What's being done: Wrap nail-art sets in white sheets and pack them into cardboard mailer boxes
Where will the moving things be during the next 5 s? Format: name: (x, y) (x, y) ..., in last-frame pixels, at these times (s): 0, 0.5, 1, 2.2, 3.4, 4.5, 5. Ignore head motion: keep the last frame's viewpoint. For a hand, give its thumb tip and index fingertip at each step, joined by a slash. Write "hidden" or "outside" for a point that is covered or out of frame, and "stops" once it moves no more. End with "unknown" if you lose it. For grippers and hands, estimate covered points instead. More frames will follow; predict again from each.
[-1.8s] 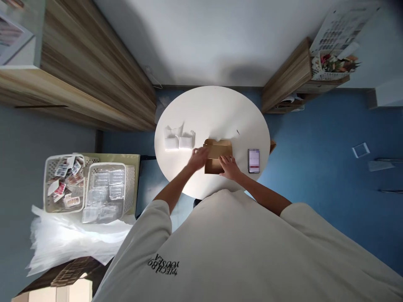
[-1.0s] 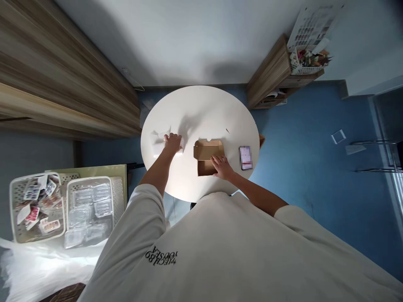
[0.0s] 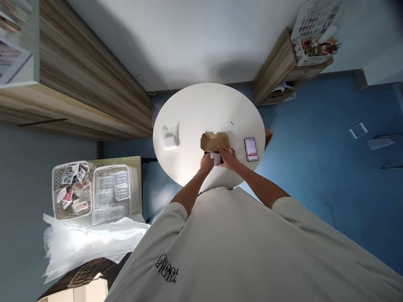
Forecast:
white-wrapped nail set: (171, 138) (171, 138) (171, 138) (176, 140) (214, 160) (211, 159) (211, 159)
left hand: (212, 159)/(212, 156) (214, 164)/(215, 160) (216, 167)/(219, 164) (175, 144)/(172, 140) (214, 160)/(218, 154) (207, 157)/(209, 151) (204, 138)/(205, 141)
right hand: (220, 165)/(218, 147) (220, 165)/(218, 146) (220, 164)/(218, 147) (220, 165)/(217, 147) (220, 165)/(219, 147) (230, 158)/(231, 146) (230, 140)/(227, 141)

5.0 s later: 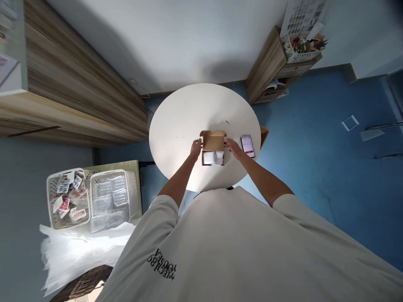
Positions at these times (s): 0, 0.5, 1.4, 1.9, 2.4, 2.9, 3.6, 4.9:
brown cardboard mailer box: (213, 148) (212, 149) (211, 152) (211, 157) (212, 157) (212, 157) (210, 152) (209, 149)
left hand: (201, 138)/(201, 141) (205, 139)/(205, 144) (198, 140)/(203, 145) (203, 160)/(202, 155) (203, 163)/(201, 159) (203, 162)/(202, 159) (201, 164)/(201, 150) (199, 154)/(200, 144)
right hand: (226, 138)/(224, 140) (222, 142)/(222, 145) (229, 137)/(220, 143) (222, 157)/(222, 150) (222, 160)/(224, 160) (221, 161)/(224, 158) (218, 161)/(219, 149) (218, 153)/(218, 142)

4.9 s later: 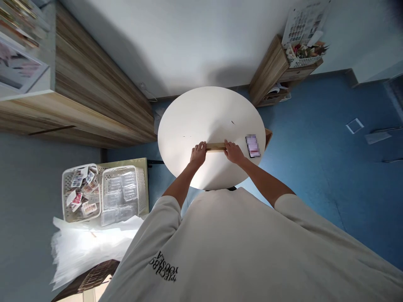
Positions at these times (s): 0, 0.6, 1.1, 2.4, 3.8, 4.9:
brown cardboard mailer box: (215, 147) (215, 147) (214, 148) (217, 151) (298, 139) (283, 141)
left hand: (206, 151)/(207, 142) (204, 158)/(204, 143) (203, 149)/(204, 144) (215, 166)/(213, 154) (285, 151)/(288, 140) (255, 153)/(254, 143)
right hand: (224, 151)/(224, 140) (222, 155)/(225, 141) (225, 148)/(224, 144) (227, 162)/(224, 153) (295, 153)/(297, 146) (268, 149)/(264, 144)

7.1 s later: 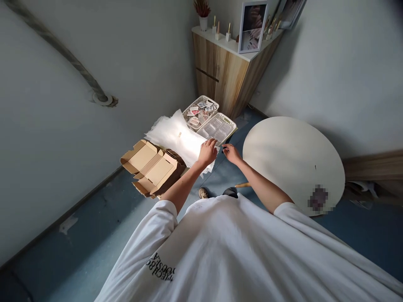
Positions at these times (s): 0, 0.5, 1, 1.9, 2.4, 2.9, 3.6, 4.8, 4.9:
clear plastic hinged case: hidden (215, 133) (212, 135) (221, 135) (269, 147) (295, 164) (294, 167) stops
left hand: (214, 149)/(218, 140) (212, 137)/(213, 131) (212, 145)/(209, 133) (221, 144)/(221, 131) (258, 154)/(265, 142) (282, 169)/(283, 160) (282, 169)/(282, 168) stops
right hand: (224, 149)/(221, 146) (215, 140)/(216, 139) (213, 142)/(214, 143) (225, 138)/(225, 139) (266, 152)/(266, 151) (291, 169)/(288, 165) (287, 172)/(286, 170) stops

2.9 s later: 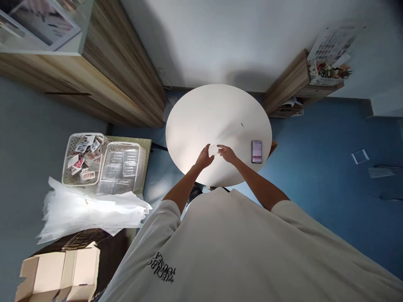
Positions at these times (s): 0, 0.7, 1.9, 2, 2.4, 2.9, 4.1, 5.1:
left hand: (212, 156)/(210, 144) (215, 153)/(216, 150) (215, 152)/(216, 150) (215, 152)/(216, 150) (215, 152)/(216, 150) (213, 147)/(214, 146) (203, 157)/(203, 152) (111, 161)/(113, 154)
right hand: (220, 150)/(217, 146) (221, 152)/(220, 150) (219, 152)/(219, 148) (219, 152)/(220, 148) (218, 151)/(220, 148) (221, 156)/(221, 150) (222, 159)/(218, 156) (141, 157)/(136, 156)

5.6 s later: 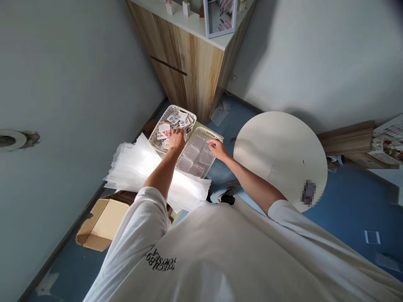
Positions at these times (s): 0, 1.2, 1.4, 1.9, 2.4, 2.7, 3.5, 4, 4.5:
card of reddish press-on nails: (179, 134) (245, 144) (267, 158) (286, 179) (277, 180) (275, 179) (275, 178) (276, 177) (272, 176)
left hand: (183, 136)/(186, 131) (241, 141)/(243, 142) (265, 157)/(265, 158) (279, 176)/(282, 175) (270, 181)/(270, 175) (269, 180)/(269, 174) (275, 169)/(273, 162) (278, 172)/(276, 171) (266, 182)/(270, 179)
right hand: (210, 146)/(206, 143) (247, 148)/(245, 147) (269, 158)/(269, 158) (287, 181)/(289, 180) (279, 182)/(281, 182) (279, 182)/(278, 182) (285, 172)/(282, 169) (289, 176)/(283, 174) (278, 188)/(273, 183)

